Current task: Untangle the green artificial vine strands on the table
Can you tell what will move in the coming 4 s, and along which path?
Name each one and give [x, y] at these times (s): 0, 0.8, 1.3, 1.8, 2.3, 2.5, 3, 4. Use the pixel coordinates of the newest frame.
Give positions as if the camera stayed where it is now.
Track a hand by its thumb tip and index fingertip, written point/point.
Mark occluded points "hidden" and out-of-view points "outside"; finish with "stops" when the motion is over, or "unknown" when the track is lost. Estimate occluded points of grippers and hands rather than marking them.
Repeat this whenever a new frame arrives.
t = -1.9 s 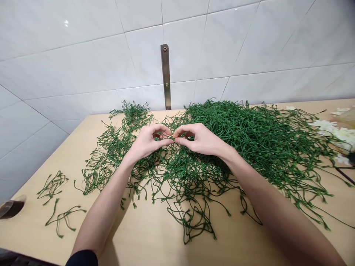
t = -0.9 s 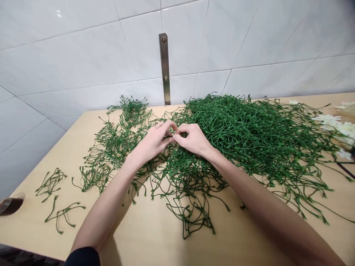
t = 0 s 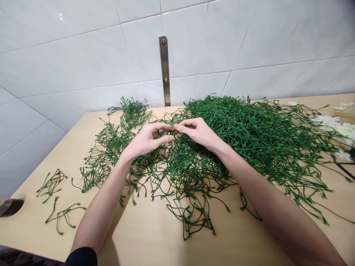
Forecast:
branched green vine sprig: [172, 134] [171, 133] [171, 137] [172, 138] [175, 139] [177, 138] [178, 138] [173, 134]
left hand: [175, 139]/[176, 131] [177, 136]/[170, 134] [174, 137]/[171, 136] [173, 139]/[172, 139] [168, 135]/[173, 137] [169, 134]/[173, 137] [170, 134]/[173, 137] [166, 127]/[168, 131]
right hand: [173, 126]/[174, 133] [172, 135]/[169, 129] [175, 141]/[171, 138] [175, 140]/[174, 135] [176, 138]/[178, 142] [179, 138]/[184, 144] [180, 135]/[186, 142] [180, 135]/[179, 135]

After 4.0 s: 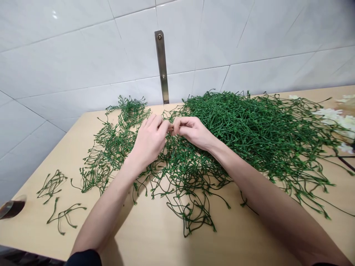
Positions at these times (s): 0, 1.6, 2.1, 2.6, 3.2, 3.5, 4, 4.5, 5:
branched green vine sprig: [171, 132] [154, 108] [125, 93] [100, 85] [166, 123] [167, 125] [172, 129] [172, 127] [171, 131]
short green vine strand: hidden [264, 259] outside [242, 171] hidden hidden hidden hidden hidden
left hand: [164, 125]/[166, 129] [153, 112]/[148, 109] [132, 101]/[109, 93] [91, 88]/[75, 91] [165, 125]/[160, 118] [167, 124]/[163, 121] [171, 128]/[167, 121] [171, 127]/[169, 129] [167, 129]/[170, 134]
right hand: [179, 133]/[177, 133] [180, 116]/[181, 110] [255, 250]/[257, 257] [242, 170]/[240, 166] [178, 121]/[176, 121] [184, 142]/[188, 139] [172, 130]/[173, 131] [171, 125]/[175, 124] [171, 134]/[174, 132]

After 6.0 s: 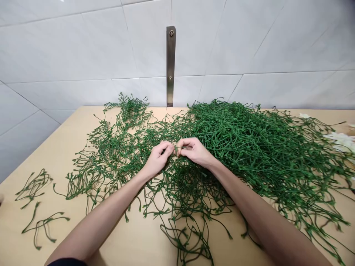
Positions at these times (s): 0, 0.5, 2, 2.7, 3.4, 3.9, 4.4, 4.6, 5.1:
left hand: [175, 144]/[173, 155] [173, 143]/[170, 144] [171, 144]/[170, 147] [176, 147]/[175, 151] [176, 147]/[174, 152] [176, 146]/[173, 153] [176, 145]/[172, 150] [177, 146]/[174, 152] [175, 148]/[175, 153]
right hand: [180, 152]/[179, 155] [173, 150]/[176, 148] [180, 145]/[182, 145] [176, 147]/[177, 149] [178, 147]/[181, 155] [179, 149]/[176, 154] [173, 151]/[176, 154] [176, 148]/[177, 149] [178, 153]/[181, 160]

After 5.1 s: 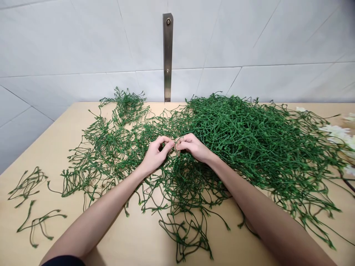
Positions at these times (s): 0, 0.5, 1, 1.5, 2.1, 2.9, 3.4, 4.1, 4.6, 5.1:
branched green vine sprig: [175, 143] [173, 143] [171, 140] [171, 140] [172, 143] [174, 144] [169, 142] [133, 126] [97, 128] [95, 123]
thin green vine strand: hidden hidden hidden hidden hidden hidden hidden [170, 134] [183, 121] hidden
left hand: [173, 143]/[173, 148] [171, 139]/[169, 144] [170, 137]/[168, 142] [171, 137]/[169, 140] [173, 139]/[170, 144] [176, 141]/[171, 144] [170, 133]/[165, 139] [112, 93]/[121, 106] [70, 72]/[81, 91] [70, 79]/[90, 95]
right hand: [176, 147]/[180, 154] [179, 147]/[180, 152] [175, 140]/[174, 140] [176, 140]/[173, 137] [173, 144]/[172, 151] [176, 145]/[174, 151] [176, 142]/[173, 145] [169, 139]/[165, 123] [190, 109]/[193, 111] [193, 114]/[197, 106]

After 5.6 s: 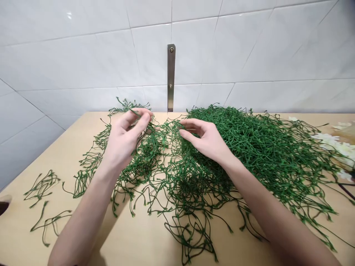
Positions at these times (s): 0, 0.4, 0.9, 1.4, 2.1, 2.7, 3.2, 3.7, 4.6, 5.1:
branched green vine sprig: [143, 118] [164, 131] [173, 141] [172, 141] [176, 150] [174, 153] [174, 150] [172, 146] [172, 142] [175, 146]
left hand: [154, 114]/[153, 116] [171, 130]/[171, 127] [171, 138]/[171, 132] [174, 145]/[171, 141] [165, 149]/[174, 152] [168, 149]/[173, 156] [163, 148]/[166, 156] [168, 144]/[172, 148] [171, 145]/[173, 140] [172, 145]/[172, 145]
right hand: [178, 133]/[176, 124] [170, 143]/[168, 139] [174, 146]/[175, 138] [174, 149]/[173, 145] [178, 150]/[185, 156] [178, 151]/[175, 155] [181, 149]/[177, 153] [173, 148]/[171, 148] [174, 145]/[173, 144] [178, 142]/[180, 153]

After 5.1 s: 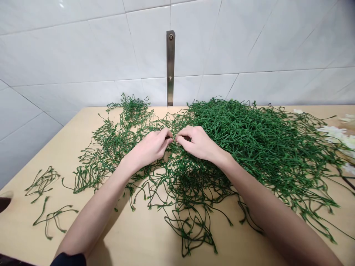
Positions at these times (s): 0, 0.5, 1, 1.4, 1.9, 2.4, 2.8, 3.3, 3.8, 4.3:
left hand: [171, 140]/[171, 140] [172, 139]/[172, 142] [170, 139]/[170, 141] [171, 135]/[175, 134] [171, 141]/[172, 141] [170, 142]/[175, 140] [172, 145]/[174, 145] [170, 144]/[175, 148] [168, 139]/[170, 142] [169, 138]/[172, 137]
right hand: [177, 137]/[179, 148] [179, 136]/[177, 145] [184, 136]/[178, 142] [173, 140]/[174, 137] [177, 141]/[176, 140] [177, 140]/[180, 145] [179, 142]/[183, 149] [180, 143]/[186, 147] [183, 143]/[178, 146] [172, 141]/[172, 136]

